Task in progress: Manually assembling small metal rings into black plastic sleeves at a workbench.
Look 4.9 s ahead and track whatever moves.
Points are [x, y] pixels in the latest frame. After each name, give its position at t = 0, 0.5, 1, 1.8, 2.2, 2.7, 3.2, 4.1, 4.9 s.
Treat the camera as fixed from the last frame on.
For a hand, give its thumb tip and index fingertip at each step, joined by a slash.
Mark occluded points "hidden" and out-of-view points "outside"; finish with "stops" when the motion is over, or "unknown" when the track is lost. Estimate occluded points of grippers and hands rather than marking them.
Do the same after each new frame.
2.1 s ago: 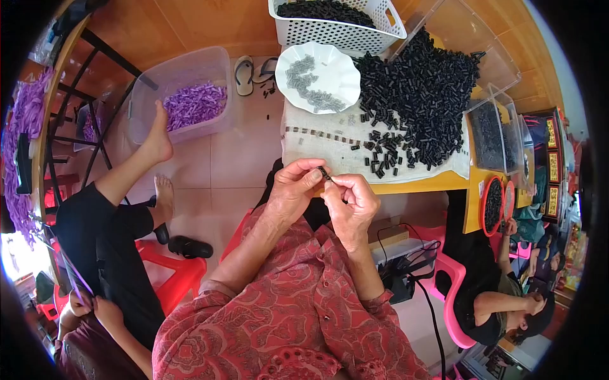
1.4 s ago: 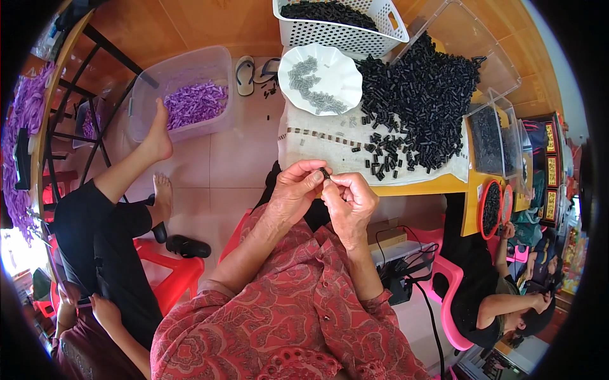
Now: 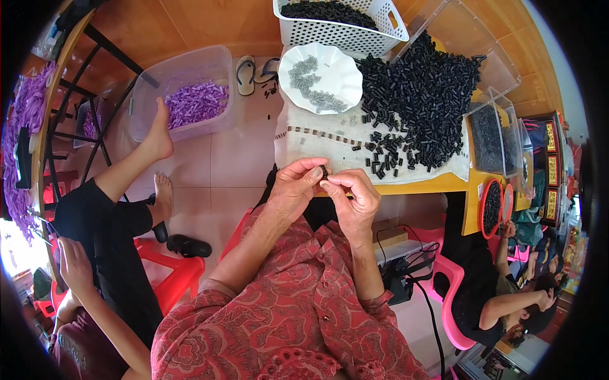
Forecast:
black plastic sleeve: [324, 173] [323, 172] [325, 175] [326, 176] [332, 177] [332, 179] [331, 181] [332, 185] [334, 188]
left hand: [316, 171]/[323, 161] [317, 173]/[324, 160] [317, 171]/[325, 163] [319, 173]/[327, 159] [329, 194]/[333, 161] [326, 195]/[331, 166] [323, 181]/[331, 161] [325, 187]/[332, 160] [328, 204]/[336, 172]
right hand: [327, 181]/[333, 178] [327, 184]/[333, 179] [328, 185]/[337, 175] [326, 186]/[334, 169] [329, 186]/[340, 170] [329, 189]/[340, 173] [328, 192]/[339, 173] [326, 199]/[336, 174] [329, 198]/[341, 181]

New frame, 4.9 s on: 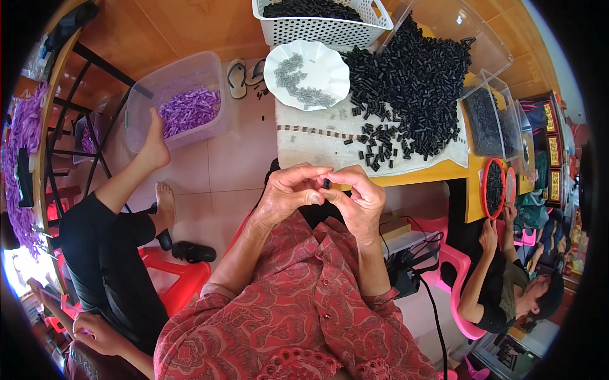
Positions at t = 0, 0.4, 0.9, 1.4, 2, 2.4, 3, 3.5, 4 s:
black plastic sleeve: [326, 183] [327, 175] [325, 173] [329, 176] [339, 175] [342, 176] hidden hidden hidden
left hand: [322, 200]/[327, 167] [323, 189]/[328, 156] [321, 178]/[324, 151] [325, 179]/[331, 160] [332, 178]/[338, 158] [337, 182]/[345, 162] [322, 54]/[324, 53] [312, 40]/[311, 37] [316, 156]/[321, 150]
right hand: [322, 194]/[332, 176] [323, 185]/[334, 164] [329, 187]/[333, 158] [337, 173]/[339, 163] [350, 172]/[350, 159] [350, 174]/[352, 163] [347, 178]/[350, 168] [355, 177]/[357, 168] [372, 157]/[374, 152]

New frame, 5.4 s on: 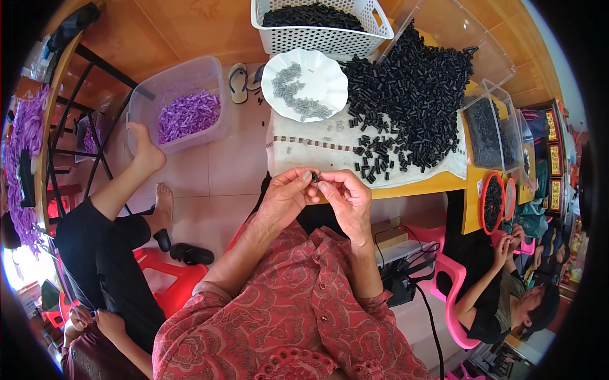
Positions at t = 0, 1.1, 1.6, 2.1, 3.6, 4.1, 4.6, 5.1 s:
right hand: [323, 185]/[324, 176] [326, 188]/[327, 179] [322, 189]/[324, 181] [367, 159]/[369, 154] [336, 151]/[337, 149] [335, 152]/[337, 148] [332, 165]/[334, 165] [333, 155]/[333, 152]

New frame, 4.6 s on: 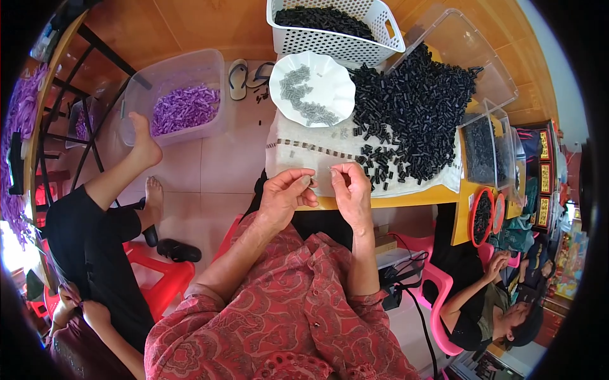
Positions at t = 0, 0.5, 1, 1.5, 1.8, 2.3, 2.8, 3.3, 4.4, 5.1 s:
small metal ring: hidden hidden hidden [329, 163] [315, 180] [314, 185] [319, 182] hidden hidden hidden
right hand: [334, 171]/[335, 171] [334, 161]/[335, 158] [334, 157]/[337, 152] [332, 168]/[333, 163] [321, 186]/[322, 181] [319, 189]/[321, 186] [323, 184]/[325, 182] [323, 191]/[327, 189] [363, 151]/[366, 149] [340, 180]/[342, 174]

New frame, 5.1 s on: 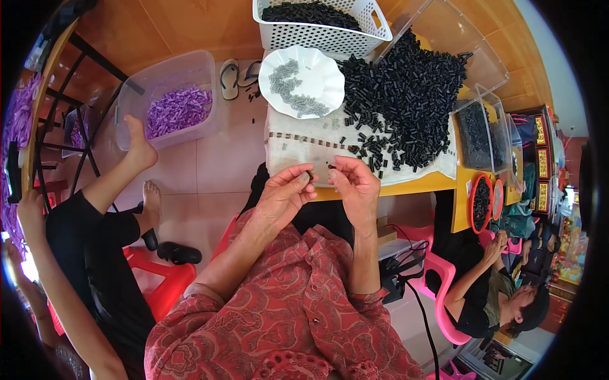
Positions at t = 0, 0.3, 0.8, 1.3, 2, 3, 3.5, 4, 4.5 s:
black plastic sleeve: [310, 176] [310, 175] [309, 175] [310, 176] [311, 176] [312, 179] [313, 182] [320, 183] [319, 186]
small black plastic piece: [331, 166] [323, 175] [314, 182] [313, 181] [314, 181] [314, 185] hidden hidden hidden
left hand: [303, 176]/[311, 166] [302, 176]/[310, 165] [301, 174]/[309, 162] [302, 174]/[310, 164] [302, 176]/[312, 164] [303, 178]/[312, 167] [305, 181]/[312, 162] [313, 191]/[320, 165] [315, 204]/[319, 173]
right hand: [334, 171]/[335, 164] [327, 182]/[330, 174] [321, 186]/[322, 182] [319, 186]/[320, 181] [320, 186]/[321, 183] [317, 189]/[325, 181] [313, 191]/[322, 171] [317, 193]/[327, 174] [316, 195]/[326, 180]

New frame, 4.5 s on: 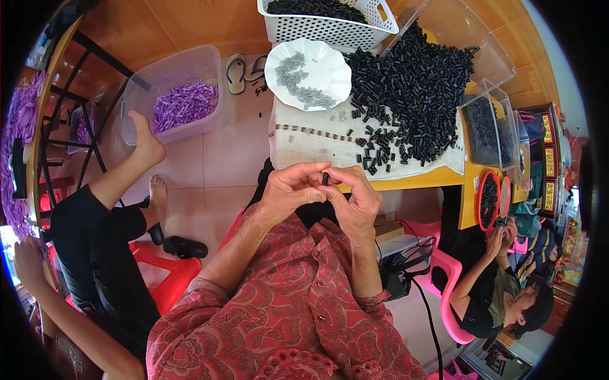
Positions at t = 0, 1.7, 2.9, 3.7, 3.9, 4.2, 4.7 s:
black plastic sleeve: hidden hidden [346, 146] [346, 159] [346, 160] [344, 161] [344, 156]
left hand: [322, 195]/[326, 164] [326, 12]/[323, 14] [308, 159]/[311, 154] [321, 150]/[321, 146] [324, 152]/[326, 149] [322, 151]/[325, 148] [321, 155]/[323, 147]
right hand: [323, 186]/[333, 171] [351, 171]/[353, 163] [348, 150]/[348, 144] [349, 166]/[351, 155] stops

